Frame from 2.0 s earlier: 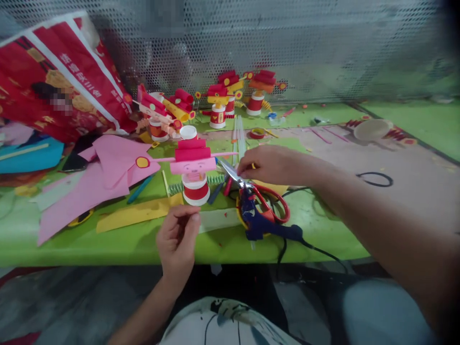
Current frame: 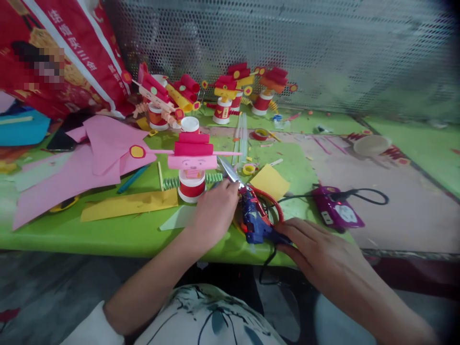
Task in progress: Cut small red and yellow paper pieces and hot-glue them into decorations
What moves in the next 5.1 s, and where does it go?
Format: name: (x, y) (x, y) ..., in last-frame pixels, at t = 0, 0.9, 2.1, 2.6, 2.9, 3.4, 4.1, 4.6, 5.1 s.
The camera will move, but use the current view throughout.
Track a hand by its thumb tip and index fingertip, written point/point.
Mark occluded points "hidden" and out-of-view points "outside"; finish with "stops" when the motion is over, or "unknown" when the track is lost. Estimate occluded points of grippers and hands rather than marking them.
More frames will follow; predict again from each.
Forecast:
small red and yellow paper disc: hidden (251, 189) (245, 137) (236, 142) (235, 143) (235, 143) (235, 145) (236, 146) hidden
left hand: (233, 195)/(240, 188) (255, 196)/(253, 203) (230, 143)/(230, 159) (235, 147)/(230, 157) (236, 147)/(230, 156) (237, 146)/(231, 158) (238, 148)/(232, 157) (236, 146)/(230, 156) (233, 147)/(230, 151)
right hand: (281, 238)/(274, 232) (283, 211)/(276, 203) (246, 131)/(252, 145) (239, 140)/(248, 148) (237, 137)/(247, 146) (239, 140)/(237, 145) (241, 140)/(244, 148) (242, 139)/(231, 143) (249, 141)/(240, 129)

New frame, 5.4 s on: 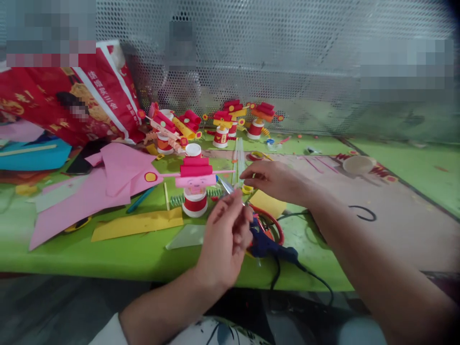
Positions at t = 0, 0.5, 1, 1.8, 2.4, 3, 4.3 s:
small red and yellow paper disc: hidden hidden hidden (226, 191) (244, 224) (231, 218) (237, 212)
blue hot glue gun: (263, 243) (263, 243) (263, 243) (263, 243) (263, 243) (263, 243) (291, 249)
left hand: (246, 198)/(245, 200) (236, 252)/(240, 253) (232, 250)/(238, 250) (228, 241)/(232, 236) (245, 227)/(242, 227) (231, 216)/(227, 223) (235, 212)/(234, 211)
right hand: (245, 179)/(240, 181) (222, 195)/(223, 198) (214, 196)/(218, 190) (222, 192)/(227, 192) (244, 229)/(249, 231) (283, 248)/(277, 234) (279, 259)/(280, 270)

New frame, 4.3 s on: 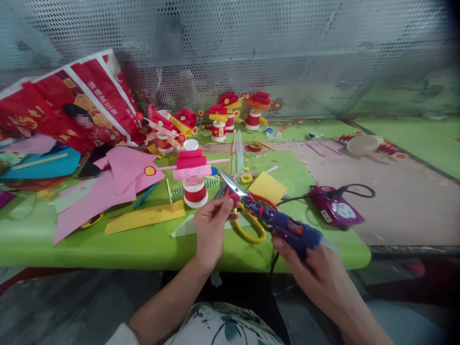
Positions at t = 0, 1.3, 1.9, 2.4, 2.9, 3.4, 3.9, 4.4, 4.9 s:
small red and yellow paper disc: (234, 198) (235, 198) (234, 199) (231, 197) (242, 200) (248, 220) (243, 165) (227, 160) (227, 160)
blue hot glue gun: (287, 228) (286, 226) (296, 224) (272, 217) (264, 212) stops
left hand: (231, 198)/(232, 198) (233, 199)/(234, 199) (231, 199)/(233, 199) (228, 198)/(229, 199) (240, 200)/(240, 203) (245, 217)/(246, 220) (237, 184)/(228, 171) (231, 167)/(224, 162) (229, 163)/(223, 164)
right hand: (275, 237)/(278, 249) (273, 233)/(281, 252) (277, 235)/(288, 256) (282, 228)/(281, 206) (274, 209)/(267, 198) (250, 212)/(251, 211) (244, 164)/(249, 166) (227, 159)/(231, 160) (228, 157)/(231, 160)

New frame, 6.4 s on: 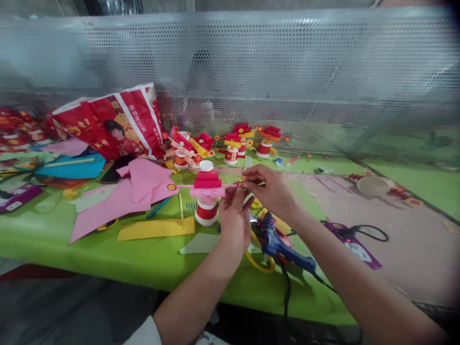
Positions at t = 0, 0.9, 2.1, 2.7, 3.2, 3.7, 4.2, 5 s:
left hand: (244, 186)/(237, 189) (242, 187)/(236, 189) (238, 189)/(235, 188) (237, 188)/(234, 188) (242, 191)/(235, 186) (253, 200)/(245, 190) (259, 219)/(252, 206) (171, 190)/(169, 183)
right hand: (243, 183)/(241, 175) (243, 185)/(239, 176) (241, 185)/(239, 184) (239, 184)/(238, 181) (244, 186)/(238, 177) (259, 182)/(254, 171) (290, 193)/(288, 185) (255, 277)/(251, 277)

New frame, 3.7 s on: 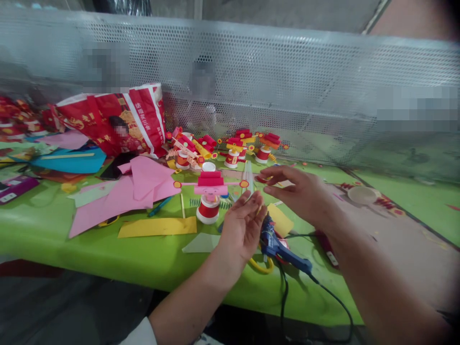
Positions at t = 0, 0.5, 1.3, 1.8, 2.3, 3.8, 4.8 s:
left hand: (257, 203)/(250, 193) (263, 220)/(257, 208) (178, 188)/(176, 182) (180, 188)/(180, 186) (178, 192)/(179, 191) stops
right hand: (264, 185)/(259, 174) (296, 196)/(293, 189) (259, 275)/(255, 276) (253, 271)/(248, 275) (188, 217)/(185, 199) (230, 195)/(237, 203) (296, 267)/(298, 289)

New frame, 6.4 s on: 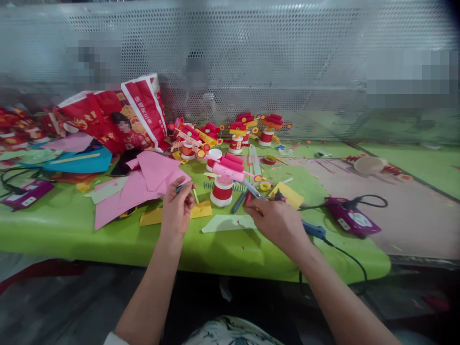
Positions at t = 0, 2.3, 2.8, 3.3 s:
left hand: (193, 183)/(185, 179) (215, 248)/(212, 217) (219, 245)/(208, 263) (173, 233)/(175, 224)
right hand: (248, 206)/(248, 210) (330, 188)/(335, 174) unknown

